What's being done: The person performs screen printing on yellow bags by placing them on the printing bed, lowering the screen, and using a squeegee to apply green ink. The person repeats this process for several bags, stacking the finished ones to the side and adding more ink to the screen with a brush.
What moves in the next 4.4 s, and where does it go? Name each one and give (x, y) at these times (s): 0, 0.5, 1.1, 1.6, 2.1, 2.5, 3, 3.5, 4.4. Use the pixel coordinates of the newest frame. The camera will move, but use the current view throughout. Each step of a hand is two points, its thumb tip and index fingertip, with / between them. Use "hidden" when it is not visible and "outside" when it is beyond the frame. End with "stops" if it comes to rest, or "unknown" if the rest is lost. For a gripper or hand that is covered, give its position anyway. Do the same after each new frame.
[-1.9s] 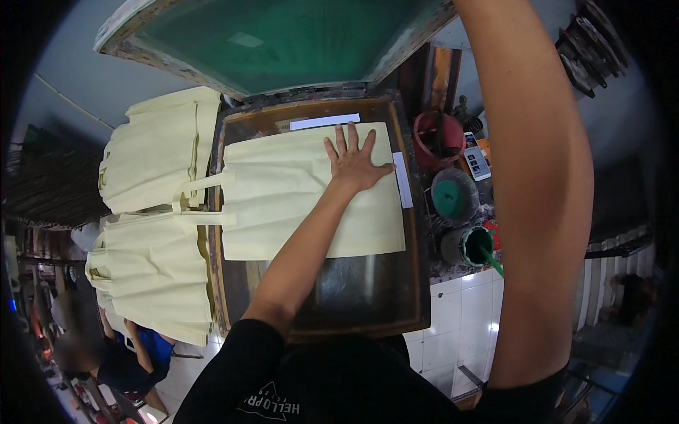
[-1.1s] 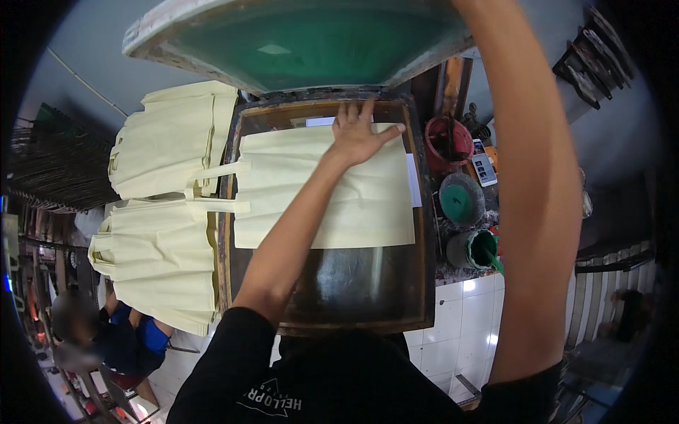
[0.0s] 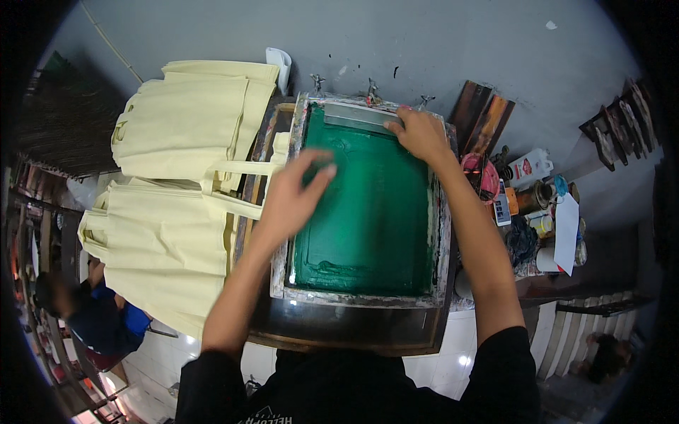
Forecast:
screen printing frame with green mesh: (363, 201) (363, 201) (363, 201) (366, 205) (356, 146) (390, 60) (416, 52) (421, 52) (384, 52)
metal squeegee: (361, 118) (361, 149) (353, 245) (347, 277) (403, 66) hidden hidden hidden hidden
yellow tote bag: (278, 154) (278, 154) (278, 154) (278, 154) (278, 154) (350, 208) (154, 223) (142, 231) (142, 231)
yellow tote bag: (161, 244) (161, 244) (161, 244) (161, 244) (161, 244) (161, 244) (161, 244) (205, 252) (310, 240)
left hand: (333, 172)/(327, 156) (340, 147)/(334, 137) (326, 246)/(319, 236) (307, 300)/(279, 250) (275, 206)/(246, 176) (274, 202)/(258, 194) (97, 213)/(85, 201) (226, 283)/(211, 272) (395, 227)/(388, 191)
right hand: (386, 124)/(403, 121) (374, 158)/(400, 152) (366, 253)/(395, 248) (380, 290)/(386, 280) (493, 117)/(512, 120) outside outside outside outside

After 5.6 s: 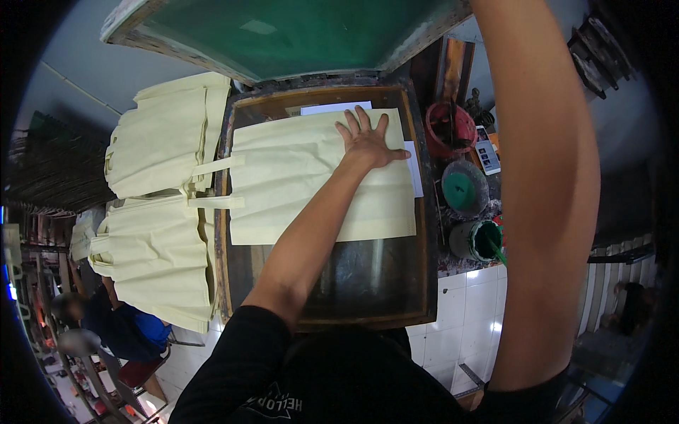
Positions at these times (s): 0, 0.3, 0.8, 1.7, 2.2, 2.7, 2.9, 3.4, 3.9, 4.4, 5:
screen printing frame with green mesh: (292, 34) (305, 53) (322, 176) (312, 175) (312, 175) (312, 175) (312, 175) (290, 175) (296, 41) (319, 16) (327, 7)
metal squeegee: hidden (246, 8) (309, 250) (309, 95) (310, 130) (310, 217) (315, 246) (291, 228) hidden hidden hidden
yellow tote bag: (321, 180) (230, 175) (230, 175) (230, 175) (230, 175) (230, 175) (230, 175) (230, 175) (314, 181) (174, 211) (63, 310)
left hand: (411, 152)/(381, 112) (319, 127)/(328, 100) (311, 276)/(320, 281) (310, 283)/(323, 279) (285, 132)/(282, 125) (286, 222)/(282, 212) (286, 251)/(283, 239) (263, 270)/(164, 228) (253, 198)/(236, 193) (121, 220)/(112, 219) (211, 267)/(206, 249)
right hand: outside outside (341, 252)/(358, 245) (321, 100)/(344, 86) (319, 138)/(351, 123) (328, 225)/(358, 211) (331, 249)/(358, 238) (353, 237)/(357, 220) outside outside outside

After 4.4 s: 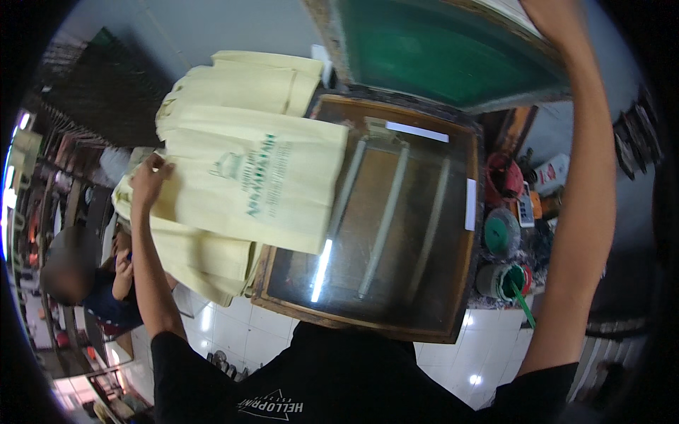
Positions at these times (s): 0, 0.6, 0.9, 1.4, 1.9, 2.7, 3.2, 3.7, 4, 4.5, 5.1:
screen printing frame with green mesh: (440, 51) (442, 43) (440, 44) (436, 58) (413, 52) (418, 52) (394, 123) (399, 185) (396, 191) (399, 186) (399, 186)
metal squeegee: hidden hidden hidden hidden hidden hidden (439, 75) (379, 249) (387, 175) (403, 116) (396, 141)
yellow tote bag: (253, 175) (93, 233) (93, 233) hidden hidden hidden hidden hidden hidden hidden hidden
yellow tote bag: (196, 254) (204, 216) (197, 215) (316, 215) (372, 197) (381, 193) (316, 166) stops
left hand: (171, 165)/(161, 161) (252, 243)/(252, 223) (247, 253)/(247, 240) (403, 262)/(402, 228) (453, 194)/(443, 157) (467, 190)/(449, 152) (412, 187)/(416, 165) (358, 276)/(365, 281) (356, 281)/(363, 284) (363, 277)/(377, 275) (380, 136)/(374, 130)
right hand: outside outside outside outside outside outside (470, 105)/(498, 111) (400, 257)/(421, 254) (405, 185)/(427, 180) (416, 121)/(433, 116) (407, 153)/(437, 151)

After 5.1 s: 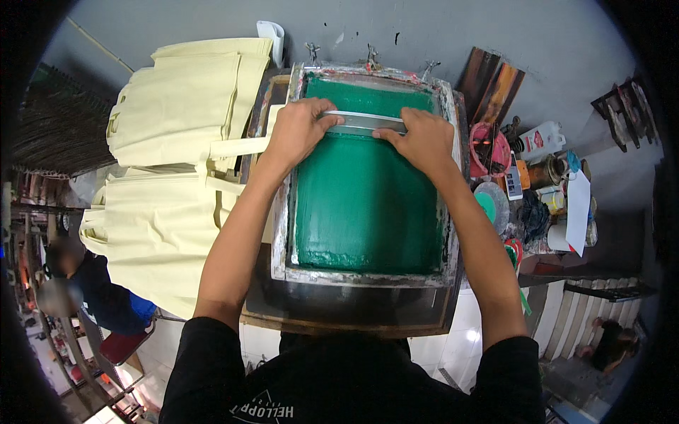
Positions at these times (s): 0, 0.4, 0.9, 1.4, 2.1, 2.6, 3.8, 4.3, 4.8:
screen printing frame with green mesh: (367, 180) (367, 180) (367, 180) (368, 137) (422, 23) (430, 9) (391, 16) (387, 65) (381, 119)
metal squeegee: (361, 122) (360, 192) (357, 254) (412, 95) hidden hidden hidden hidden hidden
yellow tote bag: (267, 148) (267, 148) (267, 148) (267, 148) (255, 197) (121, 233) hidden hidden hidden
yellow tote bag: (177, 108) (177, 108) (177, 108) (177, 108) (177, 108) (177, 108) (343, 201) (359, 182) (356, 179)
left hand: (340, 119)/(332, 112) (334, 192)/(325, 182) (326, 277)/(303, 237) (276, 218)/(224, 188) (145, 197)/(141, 197) (190, 170)/(182, 150) (427, 211)/(425, 175) (447, 172)/(424, 126) (450, 167)/(423, 120)
right hand: (375, 134)/(410, 127) (374, 204)/(411, 196) (383, 263)/(402, 261) (498, 153)/(532, 156) unknown

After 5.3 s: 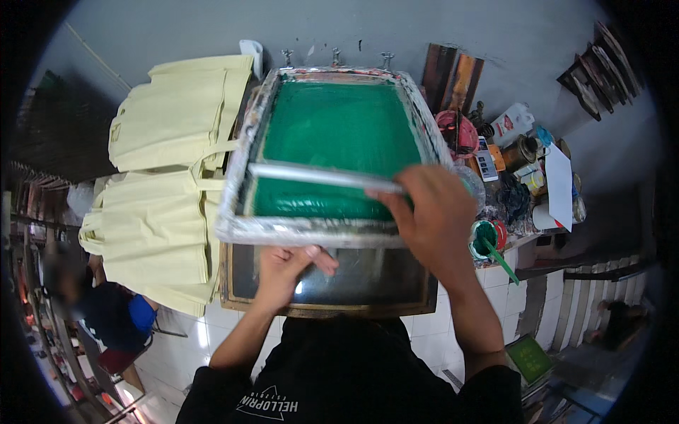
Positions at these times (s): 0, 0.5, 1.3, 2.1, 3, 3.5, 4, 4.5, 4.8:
screen printing frame with green mesh: (337, 151) (342, 159) (342, 166) (340, 167) (325, 127) (331, 25) (357, 21) (361, 17) (361, 15)
metal squeegee: (331, 178) (327, 227) (331, 87) (329, 162) (321, 134) hidden hidden hidden hidden
yellow tote bag: (215, 175) (215, 175) (215, 175) (215, 175) (215, 175) (322, 157) (122, 221) (68, 255) (68, 255)
left hand: (314, 243)/(326, 242) (325, 262)/(331, 271) (320, 270)/(336, 270) (306, 163)/(301, 155) (266, 211)/(193, 156) (247, 163)/(235, 164) (135, 172)/(122, 162) (204, 155)/(203, 150) (187, 142)/(185, 138)
right hand: (377, 189)/(402, 186) (356, 231)/(379, 226) (347, 91)/(366, 84) (343, 174)/(371, 161) (403, 152)/(414, 132) outside outside outside outside

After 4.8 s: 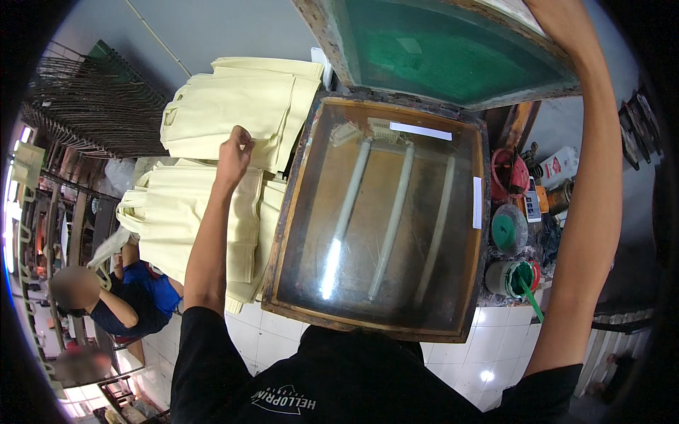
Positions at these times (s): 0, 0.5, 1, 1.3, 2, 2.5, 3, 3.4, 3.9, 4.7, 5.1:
screen printing frame with green mesh: (451, 53) (443, 56) (444, 60) (451, 63) (452, 71) (407, 186) (402, 185) (400, 190) (403, 186) stops
metal squeegee: hidden hidden hidden hidden hidden (388, 235) (383, 235) (396, 116) (400, 123) (386, 239) (384, 255)
yellow tote bag: (228, 117) (356, 196) (382, 198) (390, 196) (317, 174) stops
left hand: (250, 141)/(248, 137) (410, 267)/(416, 255) (465, 199)/(452, 158) (471, 192)/(454, 151) (479, 165)/(460, 126) (378, 280)/(383, 288) (377, 284)/(380, 291) (371, 286)/(379, 287) (386, 172)/(385, 162) (361, 237)/(360, 228) (346, 274)/(327, 222)
right hand: outside outside outside outside (488, 12)/(503, 26) (415, 247)/(424, 242) (413, 245)/(424, 241) (418, 124)/(426, 120) (412, 132)/(434, 132) (405, 247)/(427, 242) (417, 269)/(425, 258)

